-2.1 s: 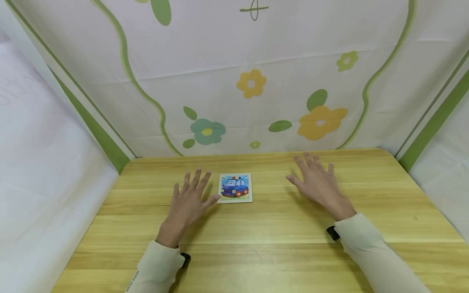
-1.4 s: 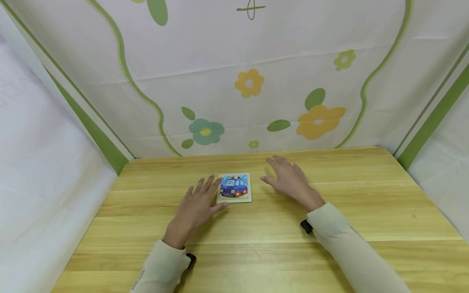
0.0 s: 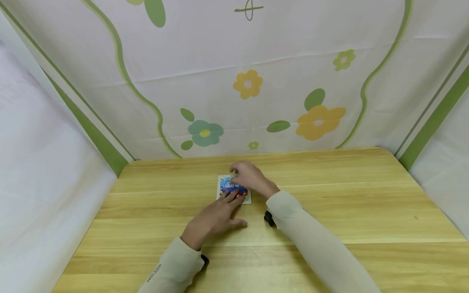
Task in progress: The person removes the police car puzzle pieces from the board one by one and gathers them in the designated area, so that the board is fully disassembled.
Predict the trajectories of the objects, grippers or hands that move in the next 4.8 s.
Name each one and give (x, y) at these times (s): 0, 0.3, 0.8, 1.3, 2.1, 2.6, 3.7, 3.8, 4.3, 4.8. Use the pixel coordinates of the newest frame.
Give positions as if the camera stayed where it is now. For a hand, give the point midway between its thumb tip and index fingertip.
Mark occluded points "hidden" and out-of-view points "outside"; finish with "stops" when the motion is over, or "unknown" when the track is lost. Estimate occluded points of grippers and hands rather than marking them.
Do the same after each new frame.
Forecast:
light blue sky corner puzzle piece: (224, 181) (224, 181) (224, 181) (224, 181) (224, 181) (224, 181) (224, 180) (224, 180) (226, 177) (243, 170)
right hand: (229, 178) (225, 179) (223, 181) (223, 183) (224, 183) (224, 183) (224, 180) (224, 180) (226, 175) (243, 167)

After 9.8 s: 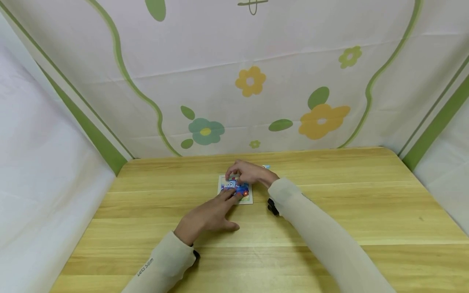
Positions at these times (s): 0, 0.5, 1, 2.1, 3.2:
puzzle piece with red siren: (233, 179) (233, 179) (234, 179) (235, 177) (256, 165)
right hand: (231, 184) (231, 183) (232, 183) (233, 178) (257, 164)

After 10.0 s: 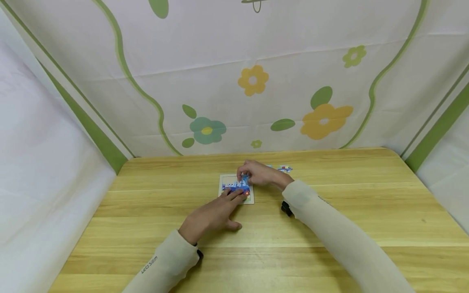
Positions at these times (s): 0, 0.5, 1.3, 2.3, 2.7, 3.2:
blue corner puzzle piece with dark spot: (245, 179) (245, 179) (245, 178) (253, 171) (272, 167) (296, 165)
right hand: (245, 184) (244, 184) (244, 178) (251, 168) (272, 163) (297, 162)

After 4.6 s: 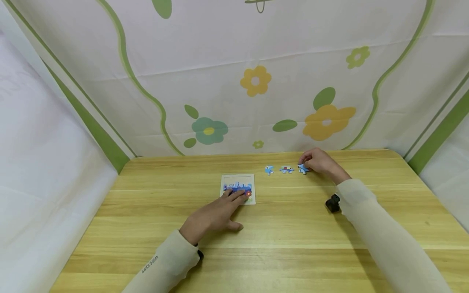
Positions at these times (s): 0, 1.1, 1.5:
right hand: (304, 166) (304, 167) (282, 166)

